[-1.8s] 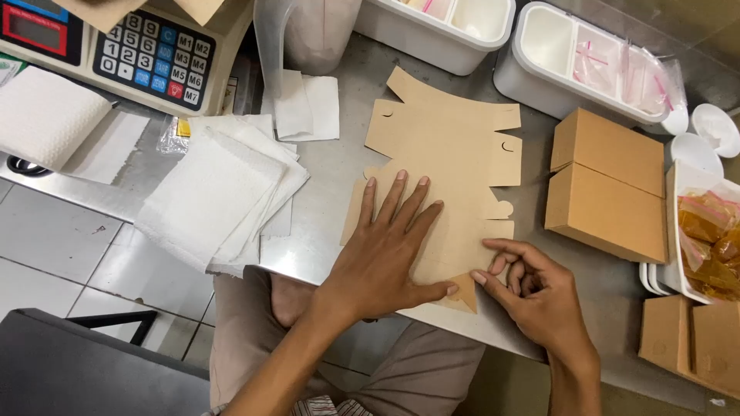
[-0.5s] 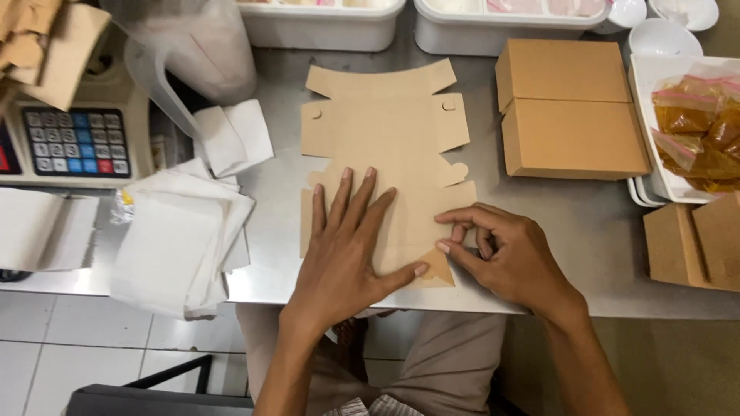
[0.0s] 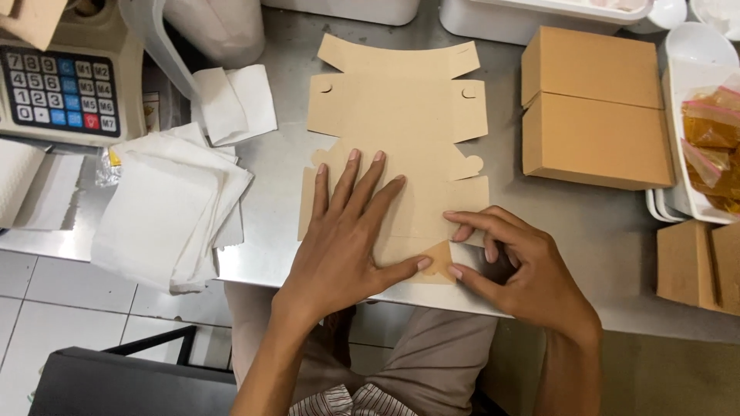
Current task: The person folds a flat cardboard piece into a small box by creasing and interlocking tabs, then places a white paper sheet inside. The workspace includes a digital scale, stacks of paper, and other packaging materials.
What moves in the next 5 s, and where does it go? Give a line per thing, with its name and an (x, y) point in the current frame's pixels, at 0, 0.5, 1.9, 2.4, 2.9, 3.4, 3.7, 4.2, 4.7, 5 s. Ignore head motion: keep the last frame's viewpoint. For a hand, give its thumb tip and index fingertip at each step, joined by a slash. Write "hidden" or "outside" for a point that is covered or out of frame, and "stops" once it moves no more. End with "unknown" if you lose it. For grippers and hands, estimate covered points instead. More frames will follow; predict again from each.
brown die-cut cardboard box blank: (397, 159) (391, 166) (355, 156) (358, 158) (369, 146) (366, 148) (367, 152) (370, 150) (366, 150) (372, 151)
left hand: (429, 263)/(403, 180) (398, 233)/(409, 203) (370, 327)/(362, 277) (354, 277)/(365, 230) (372, 243)/(371, 197) (372, 278)/(376, 196) (358, 234)/(368, 173) (372, 270)/(376, 181) (364, 251)/(374, 188) (358, 267)/(369, 243)
right hand: (450, 269)/(444, 213) (444, 254)/(439, 216) (422, 212)/(410, 183) (391, 251)/(397, 193) (387, 249)/(394, 192) (388, 250)/(394, 191) (386, 252)/(394, 193) (387, 252)/(397, 191) (388, 247)/(394, 190) (478, 222)/(433, 203)

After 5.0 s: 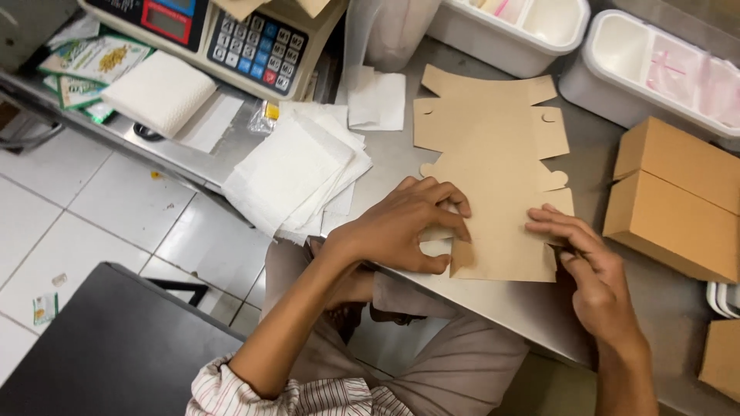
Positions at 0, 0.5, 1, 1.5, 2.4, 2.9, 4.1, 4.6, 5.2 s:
brown die-cut cardboard box blank: (491, 173) (505, 181) (507, 178) (502, 174) (502, 179) (501, 177) (500, 183) (500, 183) (507, 185)
left hand: (448, 267)/(461, 250) (470, 253)/(464, 239) (469, 238)/(459, 236) (459, 230)/(512, 211) (533, 284)/(534, 235) (532, 284)/(531, 236) (524, 300)/(513, 250) (524, 299)/(513, 252) (514, 290)/(507, 264)
right hand: (568, 260)/(530, 233) (588, 271)/(572, 247) (572, 258)/(579, 254) (559, 265)/(565, 252) (555, 250)/(566, 237) (555, 234)/(563, 233) (527, 260)/(531, 215) (540, 242)/(531, 214) (466, 202)/(462, 201)

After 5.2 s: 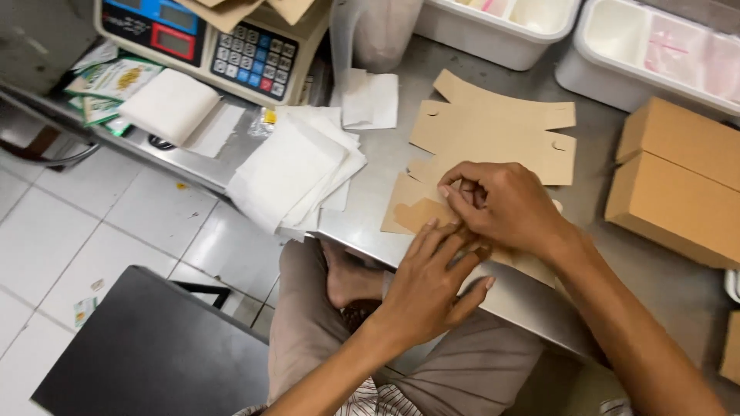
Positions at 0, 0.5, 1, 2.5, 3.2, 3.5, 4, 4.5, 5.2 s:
brown die-cut cardboard box blank: (486, 173) (474, 166) (465, 165) (478, 168) (479, 165) (478, 163) (479, 162) (482, 163) (482, 167)
left hand: (492, 277)/(486, 252) (399, 230)/(397, 199) (412, 242)/(411, 182) (412, 232)/(421, 193) (419, 203)/(428, 189) (419, 201)/(429, 187) (421, 228)/(435, 188) (421, 210)/(437, 184) (438, 249)/(438, 191)
right hand: (449, 193)/(446, 193) (430, 182)/(428, 183) (431, 186)/(426, 189) (437, 221)/(422, 165) (431, 222)/(421, 164) (430, 221)/(421, 162) (440, 214)/(422, 165) (432, 219)/(420, 166) (477, 169)/(463, 154)

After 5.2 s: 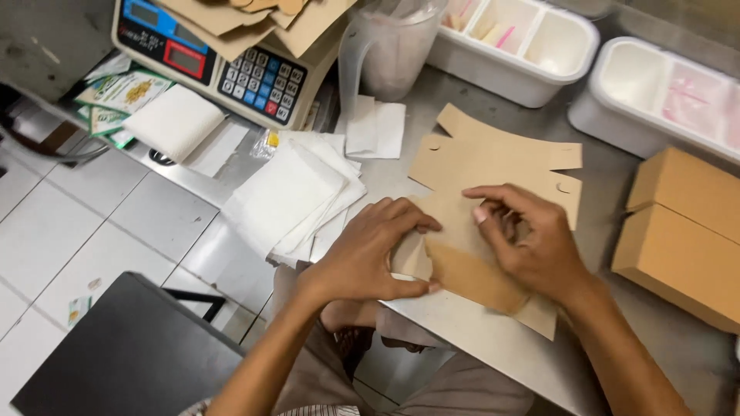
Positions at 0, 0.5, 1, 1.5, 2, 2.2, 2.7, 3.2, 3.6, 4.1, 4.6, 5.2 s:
brown die-cut cardboard box blank: (486, 214) (485, 230) (486, 238) (486, 240) (490, 243) (491, 247) (498, 258) (489, 256) (484, 259) (471, 242) (467, 234) (467, 233)
left hand: (434, 296)/(439, 233) (402, 283)/(435, 274) (415, 300)/(446, 263) (422, 311)/(447, 270) (399, 322)/(450, 288) (400, 364)/(458, 303) (437, 372)/(466, 331) (449, 325)/(451, 310) (485, 326)/(486, 324) (478, 316)/(480, 314) (475, 315)/(475, 320) (477, 318)/(478, 323)
right hand: (480, 214)/(466, 197) (537, 349)/(530, 322) (535, 348)/(545, 299) (510, 359)/(525, 320) (520, 373)/(530, 348) (532, 395)/(547, 380) (481, 369)/(489, 352) (503, 373)/(515, 368) (541, 372)/(546, 372) (517, 340)/(521, 328) (494, 341)/(503, 338) (488, 335)/(501, 324)

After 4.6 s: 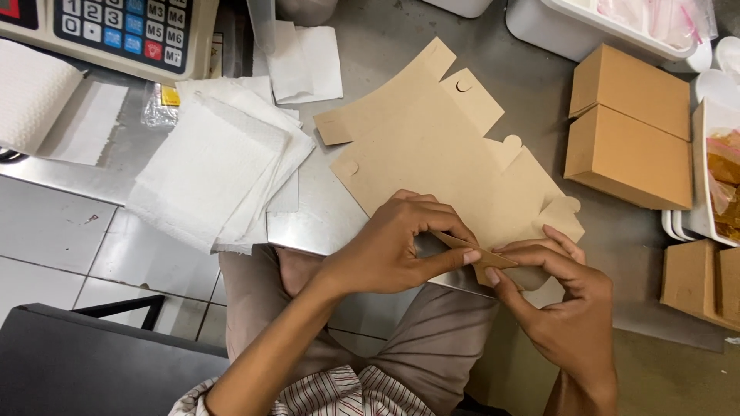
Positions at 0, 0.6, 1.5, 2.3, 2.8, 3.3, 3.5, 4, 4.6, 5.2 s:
brown die-cut cardboard box blank: (449, 171) (447, 169) (456, 174) (476, 179) (474, 182) (504, 169) (484, 217) (578, 279) (521, 293) (496, 217)
left hand: (481, 257)/(477, 261) (482, 259)/(479, 262) (487, 267)/(499, 263) (463, 267)/(475, 267) (390, 256)/(387, 244) (346, 235)/(385, 156) (442, 282)/(425, 264) (478, 340)/(470, 317) (442, 340)/(428, 326) (478, 321)/(458, 316)
right hand: (489, 272)/(498, 268) (482, 268)/(494, 255) (487, 282)/(494, 250) (615, 246)/(638, 211) (557, 213)/(566, 202) (508, 275)/(518, 284) (483, 341)/(483, 338) (512, 358)/(503, 348) (501, 274)/(484, 281) (502, 258)/(487, 236)

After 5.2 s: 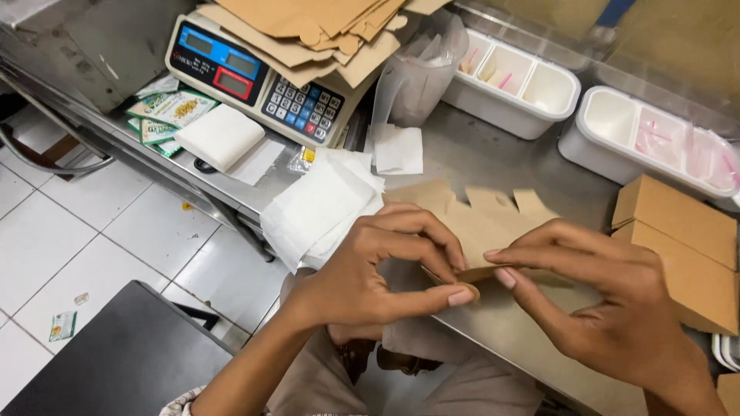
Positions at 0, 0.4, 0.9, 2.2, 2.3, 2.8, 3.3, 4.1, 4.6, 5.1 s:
brown die-cut cardboard box blank: (491, 240) (478, 256) (467, 226) (466, 224) (467, 225) (470, 217) (484, 172) (480, 206) (483, 179) (457, 181)
left hand: (470, 296)/(458, 293) (443, 281)/(429, 281) (431, 236)/(401, 223) (429, 265)/(421, 236) (429, 265)/(420, 239) (434, 254)/(432, 235) (419, 216)/(408, 198) (528, 243)/(530, 219) (517, 206)/(505, 184) (500, 209)/(496, 192)
right hand: (497, 274)/(488, 257) (471, 259)/(471, 271) (448, 227)/(440, 231) (437, 254)/(428, 253) (438, 254)/(428, 252) (460, 233)/(450, 224) (513, 234)/(503, 236) (554, 214)/(547, 202) (556, 213)/(555, 210) (528, 220)/(528, 205)

